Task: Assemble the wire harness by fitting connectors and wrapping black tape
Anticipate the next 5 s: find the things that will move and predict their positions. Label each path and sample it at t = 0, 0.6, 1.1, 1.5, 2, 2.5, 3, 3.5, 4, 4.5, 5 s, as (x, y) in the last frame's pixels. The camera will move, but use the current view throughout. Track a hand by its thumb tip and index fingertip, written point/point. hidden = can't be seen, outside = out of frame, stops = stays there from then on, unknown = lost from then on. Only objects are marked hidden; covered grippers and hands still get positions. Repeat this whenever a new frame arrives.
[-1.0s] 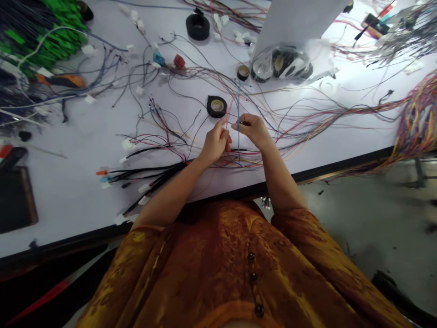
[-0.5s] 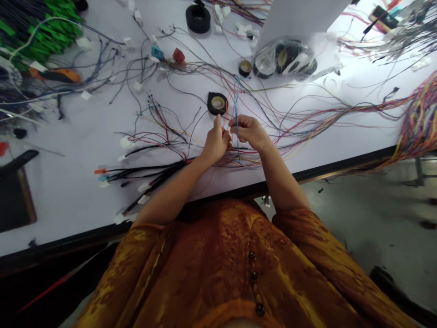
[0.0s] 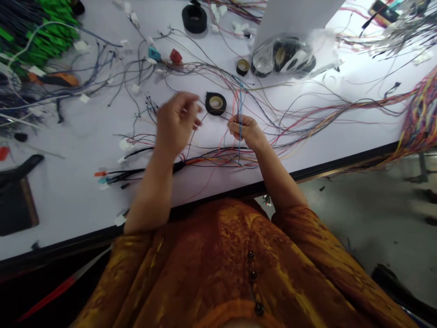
multicolored wire harness with black sleeves: (220, 158) (219, 157) (219, 156) (218, 156) (219, 155) (214, 157) (200, 163) (202, 160) (192, 161) (193, 157) (196, 158)
white multi-pin connector: (124, 144) (124, 144) (124, 144) (124, 144) (124, 144) (124, 144) (124, 144) (127, 143) (116, 137) (117, 143) (121, 145)
thin blue wires: (240, 114) (250, 112) (233, 114) (223, 114) (225, 125) (225, 125) hidden hidden hidden hidden hidden
left hand: (206, 118)/(210, 110) (226, 128)/(226, 131) (203, 97)/(205, 108) (164, 76)/(173, 76) (112, 76)/(121, 84) (97, 100)/(103, 101) (87, 107)/(78, 104) (130, 146)/(126, 136) (112, 135)/(111, 135) (107, 141)/(114, 137) (110, 141)/(119, 137)
right hand: (226, 124)/(231, 125) (233, 122)/(239, 130) (240, 127)/(236, 134) (240, 128)/(235, 135) (252, 132)/(254, 136) (248, 129)/(249, 123) (92, 115)/(110, 124) (100, 122)/(108, 127) (132, 145)/(137, 147) (142, 147)/(147, 153) (140, 148)/(147, 155)

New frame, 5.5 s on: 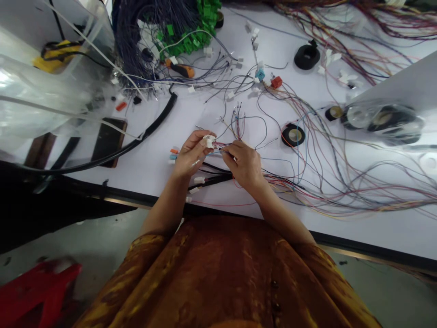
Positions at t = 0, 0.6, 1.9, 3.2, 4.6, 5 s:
white multi-pin connector: (210, 141) (213, 143) (217, 144) (217, 148) (207, 142) (207, 142)
left hand: (208, 141)/(209, 134) (212, 141)/(213, 138) (214, 143)/(216, 139) (220, 144)/(220, 142) (204, 136)/(206, 135) (205, 135)/(205, 135)
right hand: (224, 152)/(221, 157) (223, 148)/(222, 157) (226, 147)/(229, 155) (226, 155)/(227, 160) (212, 154)/(210, 160) (218, 156)/(221, 162)

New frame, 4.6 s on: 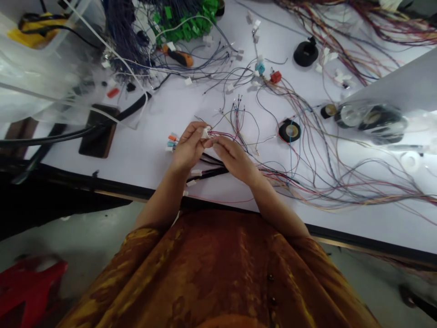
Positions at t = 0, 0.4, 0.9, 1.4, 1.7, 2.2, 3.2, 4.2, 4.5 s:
multicolored wire harness with black sleeves: (261, 176) (259, 175) (258, 174) (258, 174) (266, 175) (272, 179) (307, 221) (264, 175) (267, 178)
thin blue wires: hidden hidden hidden hidden hidden (338, 146) (356, 179) (298, 161) (305, 165)
left hand: (203, 126)/(205, 126) (203, 126)/(204, 126) (205, 126)/(206, 126) (205, 127)/(208, 127) (204, 126)/(205, 126) (203, 125)/(202, 122) (253, 200)/(260, 190) (258, 127)/(258, 131) (284, 180)/(285, 175)
right hand: (211, 144)/(209, 151) (217, 148)/(220, 153) (217, 150)/(218, 157) (216, 149)/(217, 156) (228, 150)/(229, 156) (390, 132)/(377, 140) (384, 162)/(386, 182) (286, 172)/(287, 169) (311, 175)/(297, 180)

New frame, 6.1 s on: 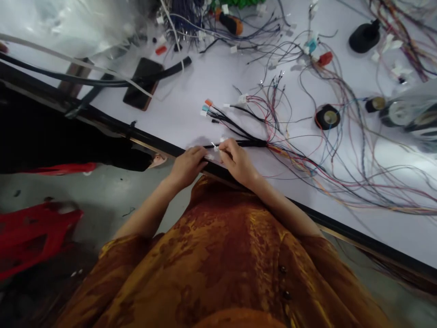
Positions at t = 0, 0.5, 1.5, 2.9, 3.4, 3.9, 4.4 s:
multicolored wire harness with black sleeves: (295, 157) (293, 154) (293, 155) (305, 163) (301, 158) (312, 150) (296, 148)
left hand: (208, 160)/(211, 156) (208, 151)/(209, 149) (213, 154)/(211, 153) (332, 155)/(328, 155) (326, 47)/(332, 47) (309, 36)/(306, 50) (249, 103)/(251, 92)
right hand: (220, 152)/(219, 150) (224, 154)/(227, 158) (224, 152)/(227, 159) (330, 164)/(328, 166) (326, 167)/(326, 167) (301, 76)/(312, 53) (261, 97)/(262, 102)

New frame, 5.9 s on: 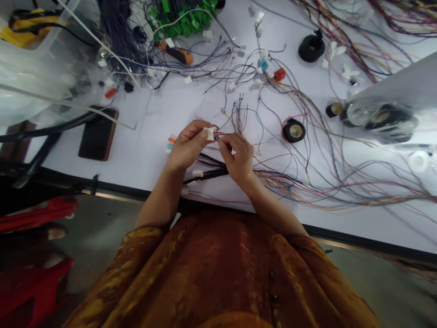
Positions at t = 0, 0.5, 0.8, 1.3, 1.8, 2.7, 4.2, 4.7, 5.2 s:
multicolored wire harness with black sleeves: (262, 178) (267, 178) (269, 180) (272, 177) (271, 173) (267, 182) (267, 178) stops
white multi-pin connector: (210, 133) (209, 137) (193, 135) hidden hidden hidden hidden hidden hidden
small black connector: hidden hidden hidden hidden hidden (215, 131) (208, 145) stops
left hand: (211, 130)/(211, 129) (208, 131)/(212, 127) (203, 131)/(200, 127) (195, 129)/(196, 123) (197, 123)/(199, 130) (204, 128)/(216, 130) (205, 139)/(207, 142) stops
right hand: (220, 139)/(220, 148) (216, 145)/(222, 117) (221, 144)/(219, 143) (293, 98)/(290, 90) (362, 51)/(349, 56) (240, 130)/(235, 131) (272, 112)/(270, 125) (254, 130)/(263, 115) (238, 150)/(234, 151)

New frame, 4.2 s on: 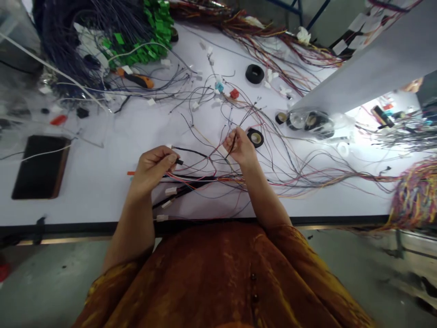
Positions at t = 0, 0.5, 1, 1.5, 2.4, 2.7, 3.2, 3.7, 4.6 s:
multicolored wire harness with black sleeves: (239, 182) (236, 181) (237, 182) (237, 181) (234, 179) (234, 179) (233, 181) (248, 181) (236, 186)
small black connector: (179, 161) (179, 162) (180, 162) (180, 164) (177, 148) (176, 148) (177, 150) (178, 152) (159, 155)
left hand: (176, 156)/(178, 159) (177, 157)/(177, 160) (177, 158)/(177, 159) (178, 160)/(179, 162) (170, 146)/(175, 146) (171, 146)/(175, 146) (172, 147)/(176, 147) (174, 148)/(175, 150) (150, 141)/(146, 141)
right hand: (233, 125)/(234, 135) (221, 142)/(227, 128) (211, 161)/(207, 162) (240, 123)/(237, 130) (192, 146)/(193, 150) (194, 146)/(195, 151) (191, 150)/(193, 155) (184, 155)/(186, 158) (159, 160)/(159, 153)

